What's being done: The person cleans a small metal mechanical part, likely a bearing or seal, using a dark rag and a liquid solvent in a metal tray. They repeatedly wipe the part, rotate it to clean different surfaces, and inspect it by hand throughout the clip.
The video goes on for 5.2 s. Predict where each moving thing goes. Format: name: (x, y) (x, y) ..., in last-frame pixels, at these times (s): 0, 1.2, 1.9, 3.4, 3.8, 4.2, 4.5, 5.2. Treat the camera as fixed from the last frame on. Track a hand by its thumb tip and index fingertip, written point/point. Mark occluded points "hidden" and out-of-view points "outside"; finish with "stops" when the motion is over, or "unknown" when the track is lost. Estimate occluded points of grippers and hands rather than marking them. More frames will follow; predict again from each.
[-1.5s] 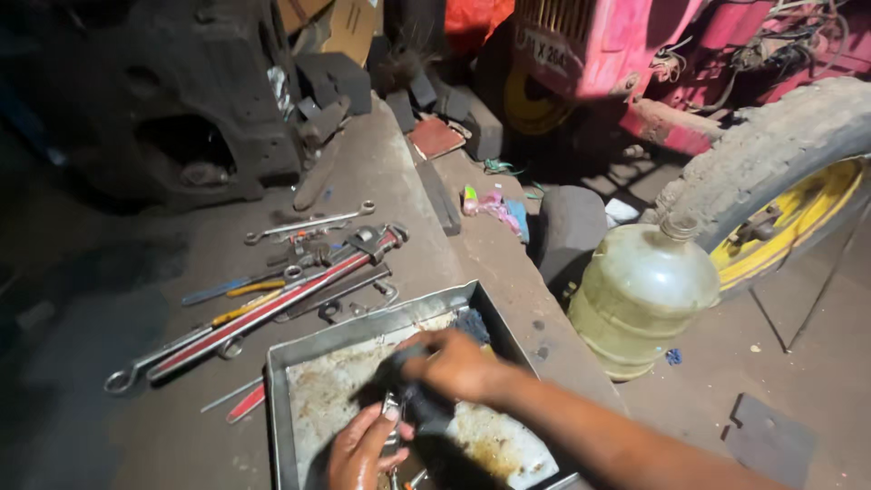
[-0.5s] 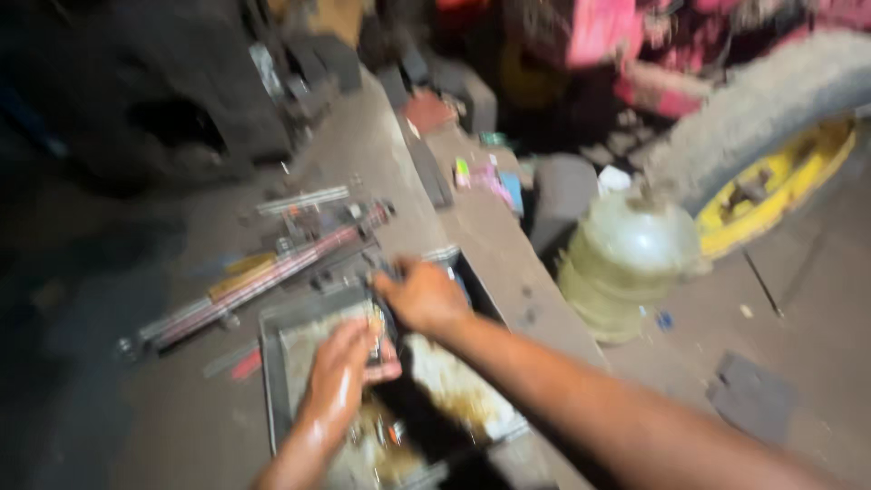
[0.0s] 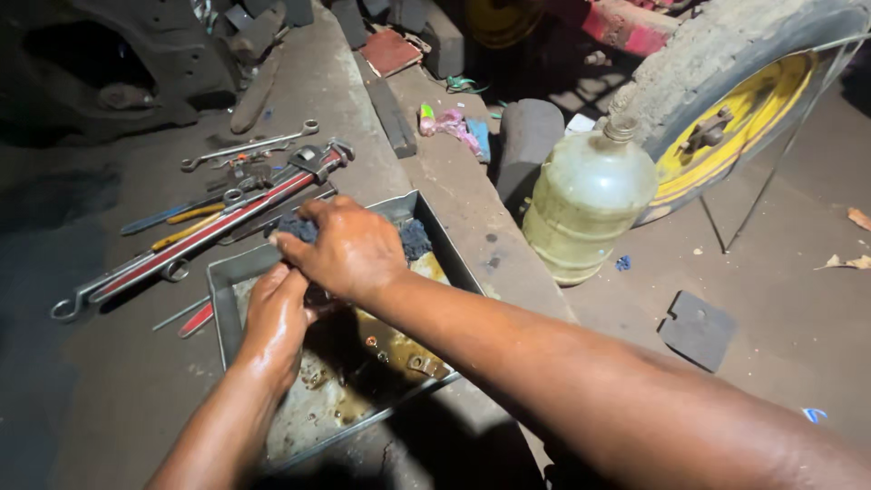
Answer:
metal roller bearing: (316, 293) (289, 284) (298, 286) (330, 273) (327, 302) (307, 286) (325, 317) (348, 312)
dark rag: (298, 233) (285, 225) (291, 233) (339, 181) (296, 235) (315, 212) (279, 186) (265, 211)
left hand: (305, 264)/(328, 262) (267, 269)/(281, 263) (283, 263)/(302, 260) (320, 271)/(340, 273) (301, 271)/(321, 274) (300, 274)/(321, 282) (309, 288)/(337, 293) (333, 282)/(360, 291)
right hand: (282, 238)/(308, 212) (271, 233)/(280, 192) (277, 247)/(298, 223) (320, 178)/(325, 167) (291, 194)/(303, 206) (293, 223)/(292, 199) (240, 187)/(259, 200) (204, 167)/(244, 218)

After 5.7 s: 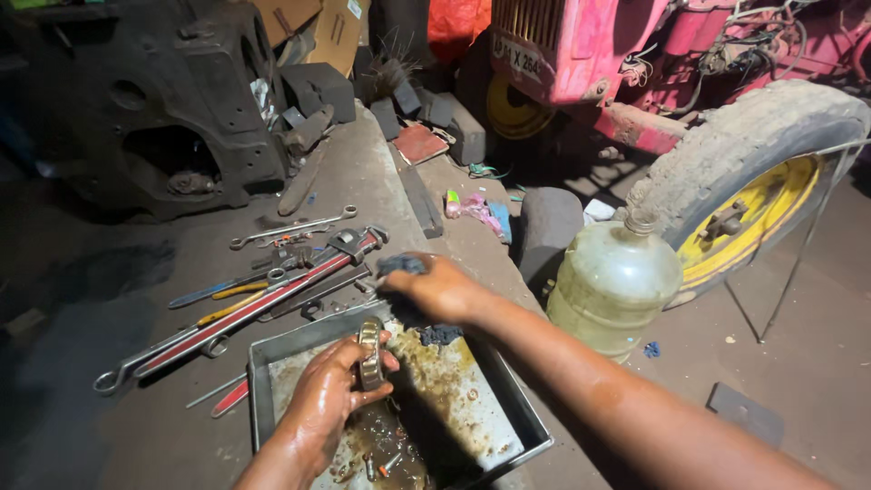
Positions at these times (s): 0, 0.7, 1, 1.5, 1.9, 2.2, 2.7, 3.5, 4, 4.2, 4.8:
metal roller bearing: (370, 354) (366, 364) (363, 349) (361, 333) (363, 335) (353, 345) (356, 362) (354, 332) (357, 347) (362, 374) (358, 373)
dark rag: (401, 275) (342, 308) (400, 339) (395, 307) (394, 307) (368, 296) (356, 300) (376, 313) (380, 327) (352, 304) (349, 303)
left hand: (363, 344)/(386, 343) (349, 328)/(365, 330) (340, 340)/(370, 339) (334, 320)/(354, 330) (335, 329)/(344, 333) (333, 327)/(352, 332) (334, 339)/(358, 342) (332, 325)/(358, 325) (348, 326)/(365, 330) (354, 338)/(372, 342) (346, 338)/(368, 341)
right hand: (381, 280)/(387, 278) (367, 294)/(358, 284) (383, 298)/(369, 328) (378, 314)/(379, 304) (380, 317)/(381, 302) (365, 297)/(365, 276) (346, 297)/(348, 287) (370, 264)/(358, 288) (342, 270)/(350, 283) (329, 319)/(342, 314) (331, 303)/(337, 317)

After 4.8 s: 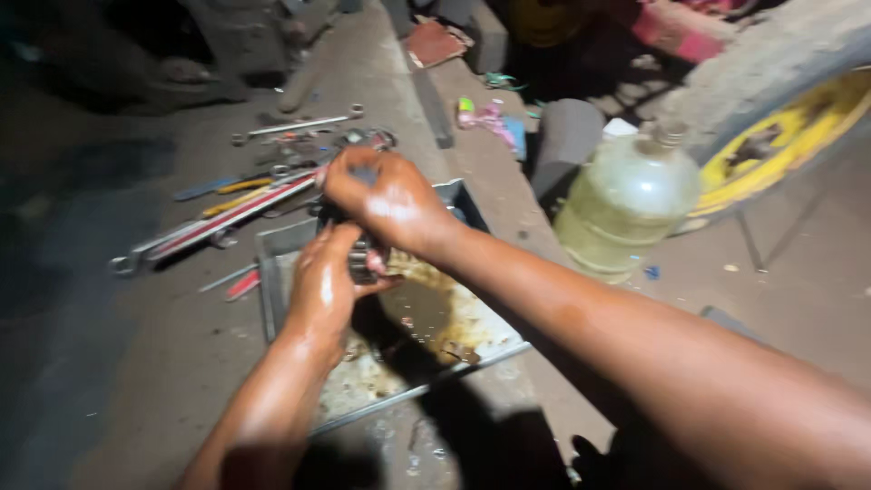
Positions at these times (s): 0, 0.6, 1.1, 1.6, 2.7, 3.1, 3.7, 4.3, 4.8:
metal roller bearing: (363, 257) (360, 222) (357, 262) (347, 230) (352, 318) (367, 309) stops
dark rag: (354, 184) (387, 217) (350, 184) (357, 171) (407, 295) (397, 304) (406, 305) (399, 312) (398, 312)
left hand: (350, 220)/(374, 227) (341, 205)/(374, 215) (332, 203)/(376, 216) (326, 187)/(360, 224) (353, 309)/(365, 315) (380, 298)/(379, 317) (376, 300)/(379, 314) (371, 297)/(378, 309) (371, 296)/(375, 308)
right hand: (334, 181)/(341, 200) (372, 157)/(360, 206) (309, 156)/(325, 162) (342, 169)/(340, 167) (418, 292)/(426, 273) (414, 330)/(398, 305) (420, 316)/(411, 299) (408, 322)/(398, 304) (397, 318)/(400, 304)

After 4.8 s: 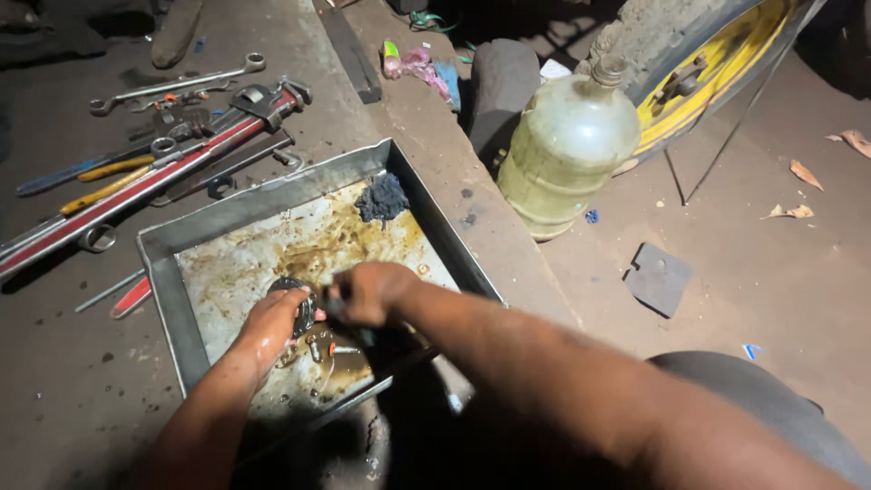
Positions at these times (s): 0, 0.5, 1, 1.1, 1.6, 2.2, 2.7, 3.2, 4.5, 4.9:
metal roller bearing: (295, 306) (287, 311) (277, 271) (282, 266) (318, 284) (340, 220) hidden hidden (341, 237) (342, 221)
dark rag: (339, 308) (345, 297) (278, 181) (235, 173) (192, 159) (183, 169) (195, 206) (216, 220) (193, 100) (327, 93)
left hand: (304, 291)/(312, 303) (284, 289)/(301, 299) (256, 238)/(283, 244) (262, 231)/(289, 244) (308, 247)/(327, 264) (359, 225)/(363, 233) (266, 199)/(287, 204) (228, 205)/(259, 204) (316, 214)/(335, 227) (320, 205)/(335, 211)
right hand: (339, 315)/(340, 296) (346, 308)/(343, 294) (254, 96)/(221, 149) (195, 101)/(186, 130) (145, 90)/(184, 142) (123, 69)/(204, 187) (150, 134)/(209, 180) (187, 241)/(244, 192) (77, 53)/(187, 189) (291, 67)/(317, 119)

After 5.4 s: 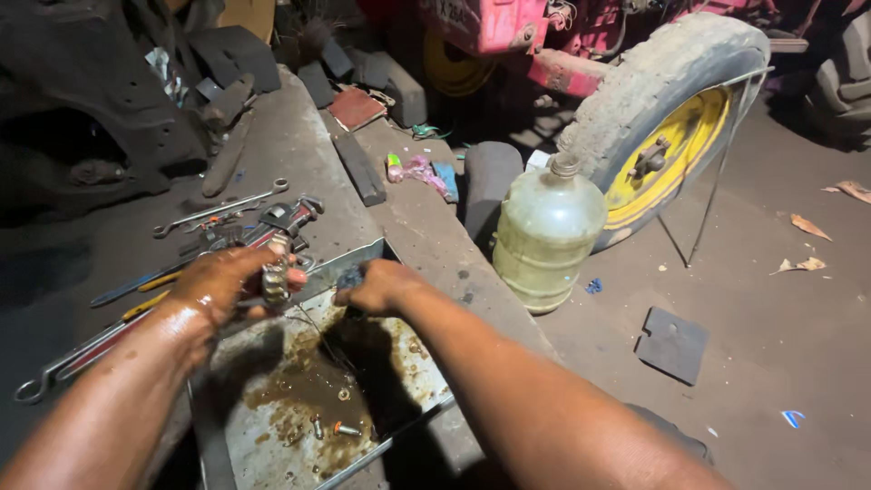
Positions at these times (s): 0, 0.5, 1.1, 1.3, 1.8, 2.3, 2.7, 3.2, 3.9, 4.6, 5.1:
metal roller bearing: (276, 275) (253, 270) (262, 284) (259, 280) (271, 265) (269, 281) (268, 286) (272, 290) (289, 312) (279, 302) (277, 274)
dark rag: (351, 289) (342, 344) (369, 380) stops
small dark rag: (383, 286) (383, 286) (383, 286) (383, 286) (383, 286) hidden hidden hidden (381, 304) (269, 269) (301, 255)
left hand: (276, 248)/(291, 262) (237, 231)/(253, 255) (230, 230)/(265, 267) (194, 219)/(266, 266) (184, 213)/(268, 266) (199, 223)/(269, 264) (205, 222)/(276, 266) (213, 234)/(283, 277) (244, 270)/(293, 302) (244, 260)/(277, 270) (231, 234)/(293, 255)
right hand: (339, 301)/(365, 273) (318, 325)/(348, 288) (261, 285)/(275, 224) (250, 321)/(266, 239) (238, 283)/(283, 225) (255, 301)/(287, 223) (264, 277)/(285, 241) (315, 274)/(345, 270) (386, 315)/(378, 298) (278, 273)/(278, 251) (299, 214)/(289, 252)

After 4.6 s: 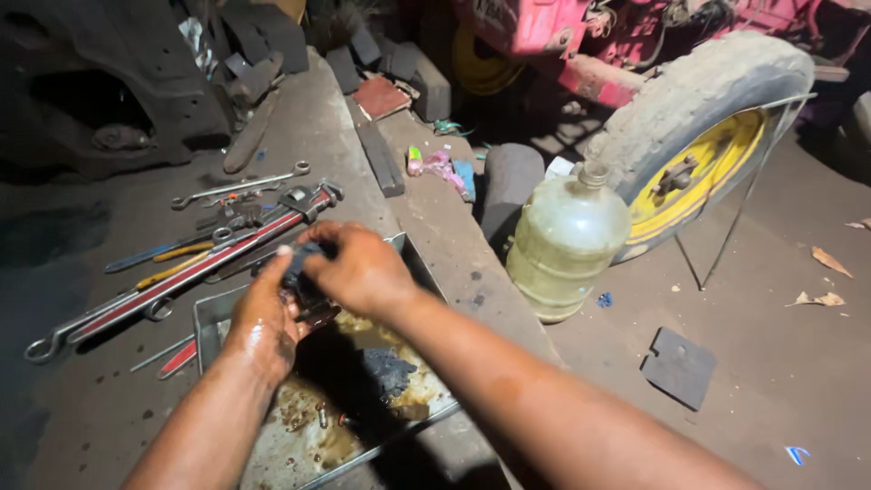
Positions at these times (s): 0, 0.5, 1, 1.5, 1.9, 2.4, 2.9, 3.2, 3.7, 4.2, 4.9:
metal roller bearing: (308, 293) (315, 267) (330, 320) (305, 297) (337, 338) (322, 340) (309, 305) (305, 293) (308, 283) (317, 274) hidden
small dark rag: (308, 261) (338, 249) (306, 272) (337, 245) (295, 252) (296, 238) (303, 248) (327, 270) (328, 275) (331, 237) hidden
left hand: (279, 248)/(307, 260) (275, 223)/(331, 249) (291, 288)/(321, 293) (217, 268)/(305, 289) (278, 270)/(342, 304) (325, 278)/(337, 286) (302, 279)/(321, 282) (292, 270)/(312, 279) (278, 248)/(312, 268) (300, 248)/(323, 262) (296, 270)/(318, 270)
right hand: (312, 264)/(312, 243) (338, 207)/(324, 244) (302, 191)/(305, 226) (320, 224)/(320, 232) (270, 189)/(300, 242) (255, 194)/(272, 249) (281, 236)/(295, 213) (310, 233)/(298, 253) (328, 232)/(297, 260) (328, 203)/(316, 234) (272, 264)/(279, 266)

